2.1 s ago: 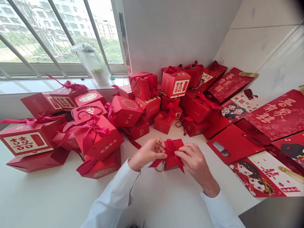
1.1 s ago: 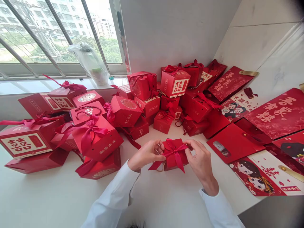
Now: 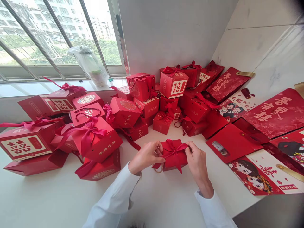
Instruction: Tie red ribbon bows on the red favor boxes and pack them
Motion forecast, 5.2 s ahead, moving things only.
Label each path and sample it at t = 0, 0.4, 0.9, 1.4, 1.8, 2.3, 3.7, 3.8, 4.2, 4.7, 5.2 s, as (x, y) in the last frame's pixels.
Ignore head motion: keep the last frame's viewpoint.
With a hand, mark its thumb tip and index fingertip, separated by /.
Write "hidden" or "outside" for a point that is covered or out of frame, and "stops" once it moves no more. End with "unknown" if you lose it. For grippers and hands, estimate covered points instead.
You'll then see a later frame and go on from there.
left hand: (164, 160)/(161, 154) (164, 160)/(161, 155) (174, 146)/(176, 147) (168, 142)/(169, 141) (169, 144)/(170, 139) (168, 144)/(168, 136) (173, 151)/(175, 154) (171, 150)/(173, 154) (173, 150)/(174, 152) (167, 149)/(166, 148) (166, 149)/(158, 152)
right hand: (188, 147)/(183, 148) (187, 145)/(185, 151) (185, 145)/(183, 151) (187, 147)/(182, 148) (183, 150)/(179, 140) (178, 146)/(180, 142) (179, 148)/(185, 141) (180, 148)/(186, 140) (179, 147)/(185, 139) (185, 146)/(190, 140) (182, 147)/(186, 141)

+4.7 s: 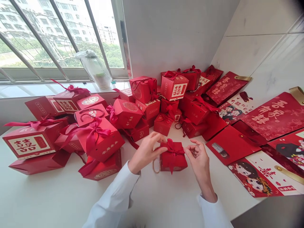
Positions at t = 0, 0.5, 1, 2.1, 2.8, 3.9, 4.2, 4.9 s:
left hand: (168, 149)/(167, 148) (167, 149)/(159, 152) (163, 153)/(160, 149) (166, 154)/(162, 150) (167, 154)/(162, 149) (169, 156)/(164, 151) (169, 157)/(164, 151) (170, 158)/(165, 153)
right hand: (185, 147)/(190, 141) (183, 148)/(186, 142) (184, 146)/(186, 141) (186, 149)/(181, 146) (178, 151)/(177, 154) (183, 151)/(178, 155) (185, 153)/(178, 157) (183, 146)/(180, 148)

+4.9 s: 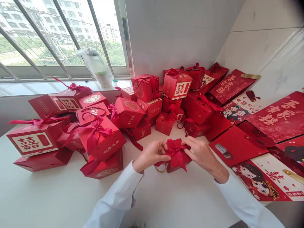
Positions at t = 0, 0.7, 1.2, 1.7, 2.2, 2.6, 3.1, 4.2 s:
left hand: (172, 158)/(167, 153) (170, 159)/(165, 154) (180, 150)/(180, 147) (174, 153)/(175, 152) (173, 153)/(173, 154) (173, 153)/(174, 153) (169, 140)/(164, 145) (165, 136)/(163, 144)
right hand: (186, 147)/(183, 149) (185, 141)/(187, 146) (183, 142)/(185, 148) (183, 144)/(183, 149) (181, 145)/(182, 150) (181, 145)/(182, 150) (185, 152)/(184, 144) (191, 142)/(189, 139)

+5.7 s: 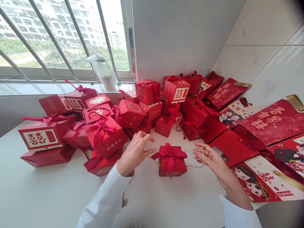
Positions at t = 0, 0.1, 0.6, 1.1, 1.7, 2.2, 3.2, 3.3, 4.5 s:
left hand: (156, 149)/(155, 146) (159, 152)/(159, 148) (164, 154)/(167, 156) (169, 154)/(169, 158) (167, 152)/(171, 157) (166, 153)/(170, 159) (172, 154)/(173, 156) (170, 153)/(173, 156) (171, 156)/(174, 157)
right hand: (198, 150)/(195, 144) (198, 151)/(198, 145) (183, 155)/(176, 152) (180, 153)/(177, 145) (185, 153)/(179, 145) (188, 152)/(183, 142) (180, 155)/(178, 143) (180, 154)/(180, 141) (185, 154)/(183, 144)

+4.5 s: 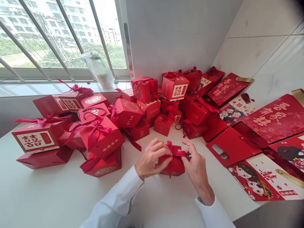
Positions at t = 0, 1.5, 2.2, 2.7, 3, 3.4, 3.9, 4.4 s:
left hand: (169, 156)/(172, 157) (172, 154)/(174, 156) (172, 153)/(172, 149) (169, 151)/(167, 145) (171, 146)/(169, 146) (164, 142)/(163, 143) (159, 147)/(157, 155) (141, 144)/(140, 142)
right hand: (184, 154)/(182, 143) (183, 151)/(181, 143) (183, 151)/(181, 142) (183, 153)/(181, 144) (181, 153)/(181, 144) (181, 156)/(180, 146) (184, 165)/(177, 157) (187, 162)/(183, 157)

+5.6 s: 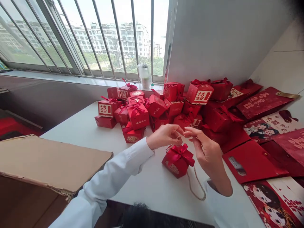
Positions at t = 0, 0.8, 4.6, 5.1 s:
red favor box with ribbon bow and cord handles: (178, 161) (177, 163) (56, 227) hidden
left hand: (182, 145)/(185, 140) (166, 162)/(169, 152) unknown

